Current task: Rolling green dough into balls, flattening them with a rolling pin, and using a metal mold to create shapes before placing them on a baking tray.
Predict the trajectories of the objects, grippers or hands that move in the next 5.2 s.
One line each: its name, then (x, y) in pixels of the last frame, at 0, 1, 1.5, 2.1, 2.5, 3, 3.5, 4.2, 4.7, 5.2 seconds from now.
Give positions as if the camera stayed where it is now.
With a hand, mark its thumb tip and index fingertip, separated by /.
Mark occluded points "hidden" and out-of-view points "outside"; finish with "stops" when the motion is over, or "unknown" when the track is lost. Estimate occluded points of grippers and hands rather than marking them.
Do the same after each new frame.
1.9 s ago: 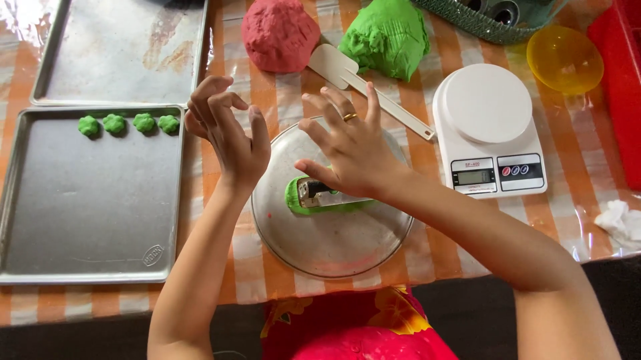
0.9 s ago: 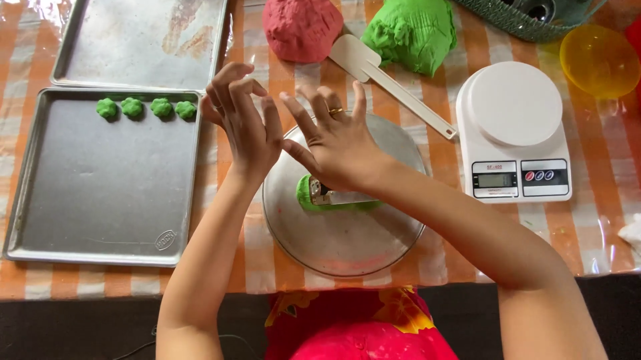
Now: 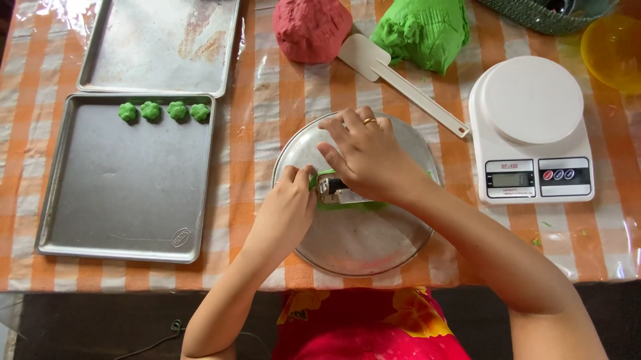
metal mold with black handle: (346, 190) (346, 190) (346, 190) (346, 190) (346, 190) (346, 190) (346, 190) (387, 190) stops
flat strip of green dough: (340, 203) (324, 209) (314, 196) (312, 192) (322, 190) (334, 219) (387, 166) (387, 205) (415, 212) (426, 216)
left hand: (311, 193)/(310, 172) (304, 222)/(301, 201) (304, 186)/(306, 183) (309, 181)/(311, 165) (320, 208)/(327, 181) (332, 239)/(335, 214) (370, 239)/(357, 222) (412, 147)/(407, 142) stops
right hand: (321, 147)/(324, 133) (321, 151)/(323, 134) (319, 157)/(323, 137) (318, 158)/(322, 142) (333, 209)/(309, 173) (341, 189)/(330, 180) (358, 214)/(347, 209) (389, 231)/(385, 223) (438, 228)/(443, 218) (439, 225)/(420, 221)

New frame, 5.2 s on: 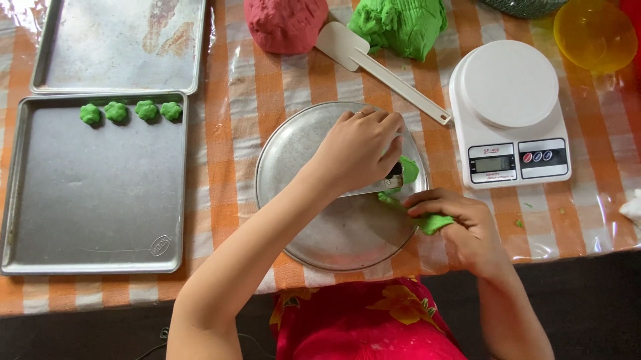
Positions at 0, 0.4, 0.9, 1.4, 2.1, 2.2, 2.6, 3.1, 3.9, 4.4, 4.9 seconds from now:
flat strip of green dough: (419, 208) (433, 194) (425, 179) (421, 143) (301, 108) (297, 104) (361, 148) (399, 135) (396, 38) (566, 65) (527, 77)
left hand: (397, 141)/(394, 134) (396, 142)/(393, 134) (397, 144)/(394, 136) (391, 127)/(404, 111) (393, 166)/(403, 153) (394, 168)/(405, 155) (390, 161)/(405, 156) (391, 160)/(407, 156) (415, 176)/(399, 178) (414, 168)/(400, 173) (414, 165)/(400, 172)
right hand: (430, 215)/(410, 212) (430, 200)/(446, 183) (414, 179)/(427, 173) (423, 107)/(422, 102) (286, 78)/(283, 74) (282, 64)/(278, 65) (374, 145)/(381, 131) (341, 143)/(350, 142) (411, 34)/(424, 34) (586, 60)/(595, 36) (541, 73)/(533, 57)

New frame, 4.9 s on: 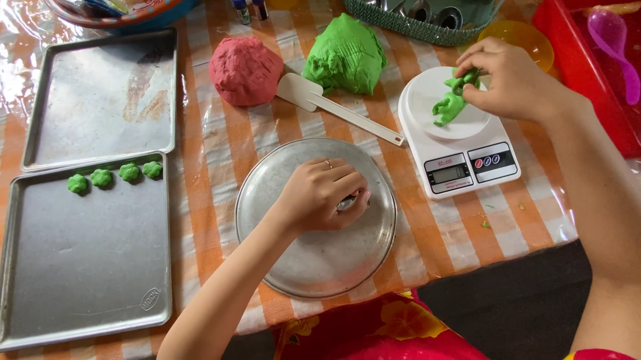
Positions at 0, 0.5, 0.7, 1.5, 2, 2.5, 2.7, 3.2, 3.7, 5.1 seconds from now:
metal mold with black handle: (347, 202) (346, 202) (346, 203) (323, 203) (321, 205) (323, 201) (326, 194) (331, 177) (333, 160) (356, 135)
flat strip of green dough: (455, 97) (443, 106) (444, 101) stops
green dough flower: hidden hidden hidden hidden hidden hidden hidden (317, 200) (318, 180) (319, 210)
left hand: (364, 187)/(354, 194) (366, 187)/(354, 195) (363, 187)/(352, 194) (302, 209)/(284, 201) (294, 218)/(286, 200) (297, 210)/(285, 199) (279, 215)/(282, 185) (253, 197)/(261, 170) (306, 205)/(302, 185) (306, 198)/(305, 214)
right hand: (465, 92)/(457, 80) (450, 99)/(432, 90) (441, 84)/(424, 64) (342, 203)/(353, 188) (341, 202)/(353, 189) (348, 202)/(358, 185) (358, 192)/(362, 182) (364, 165)/(366, 180) (371, 149)/(366, 180) (406, 135)/(389, 162)

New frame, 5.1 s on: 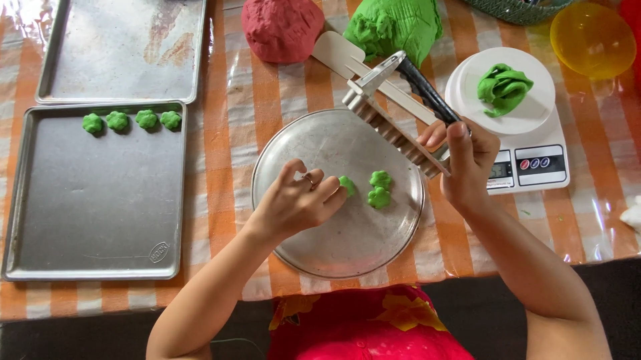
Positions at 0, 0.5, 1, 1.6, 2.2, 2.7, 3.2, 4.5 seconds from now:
metal mold with black handle: (403, 115) (420, 96) (432, 85) (433, 76) (400, 95) stops
green dough flower: (379, 197) (379, 197) (383, 196) (352, 208) (203, 167) (31, 136) (64, 126) (62, 125)
green dough flower: (346, 186) (346, 186) (346, 186) (346, 186) (346, 186) (340, 199) (338, 213) (203, 152)
left hand: (333, 176)/(329, 193) (370, 209)/(357, 191) (383, 200)/(363, 205) (354, 216)/(354, 204) (209, 173)/(201, 157) (35, 129)/(35, 132) (66, 117)/(66, 122) (200, 156)/(194, 139)
right hand: (462, 123)/(431, 150) (485, 113)/(444, 135) (479, 99)/(461, 117) (468, 77)/(468, 96) (365, 170)/(366, 142) (335, 214)/(333, 197) (341, 214)/(335, 210) (247, 179)/(239, 157)

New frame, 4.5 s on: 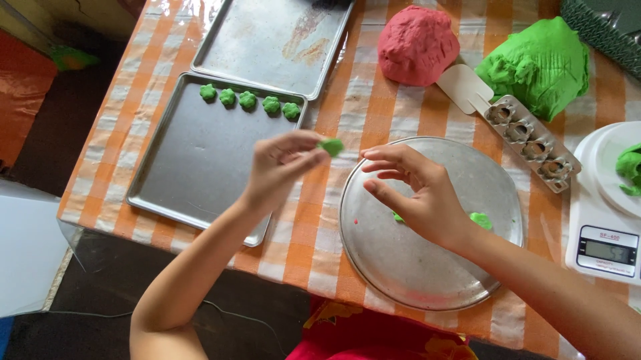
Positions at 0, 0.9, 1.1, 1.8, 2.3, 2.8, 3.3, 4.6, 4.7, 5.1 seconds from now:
green dough flower: (332, 147) (191, 88) (191, 87) (195, 92) stops
green dough flower: (481, 221) (481, 221) (481, 221) (481, 221) (481, 221) (475, 225) (475, 227) (355, 155) (305, 120) (285, 131)
left hand: (326, 149)/(325, 133) (186, 87)/(182, 88) (181, 82)/(174, 82) (402, 222)/(419, 205) (400, 217)/(399, 216) (398, 206)/(400, 206) (404, 213)/(400, 208) (351, 163)/(353, 152) (311, 132)/(307, 122) (283, 131)/(277, 127)
right hand: (367, 182)/(366, 160) (409, 215)/(408, 202) (418, 209)/(416, 194) (483, 210)/(477, 194) (487, 221)/(480, 203) (488, 224)/(474, 213) (498, 226)/(482, 228) (429, 233)/(414, 186) (428, 229)/(414, 190) (422, 219)/(409, 195)

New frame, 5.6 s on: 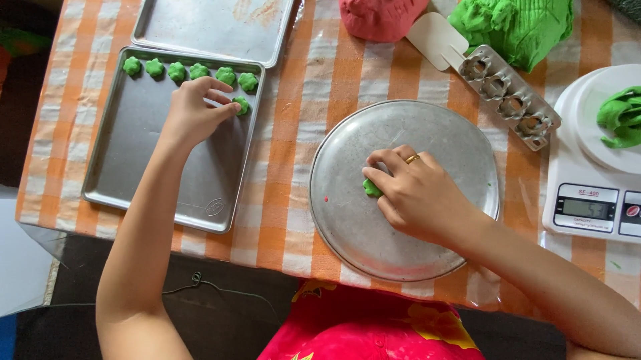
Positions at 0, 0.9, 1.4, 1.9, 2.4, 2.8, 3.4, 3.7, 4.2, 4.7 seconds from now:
green dough flower: (373, 187) (371, 188) (369, 187) hidden hidden hidden (371, 176) (364, 158) (325, 152) (210, 108)
left hand: (235, 109)/(230, 92) (228, 97)/(226, 88) (232, 85)/(234, 78) (329, 137)/(342, 127) (348, 148)/(366, 140) (344, 150)/(368, 147) (347, 158)/(371, 156) (357, 164)/(362, 148) (315, 155)/(317, 139) (203, 106)/(206, 95)
right hand: (388, 191)/(367, 174) (380, 192)/(372, 184) (370, 191)/(368, 182) (368, 184)/(371, 188) (369, 185)/(371, 189) (371, 187)/(370, 189) (385, 172)/(375, 138) (389, 170)/(387, 125) (388, 174)/(385, 129) (390, 174)/(387, 132)

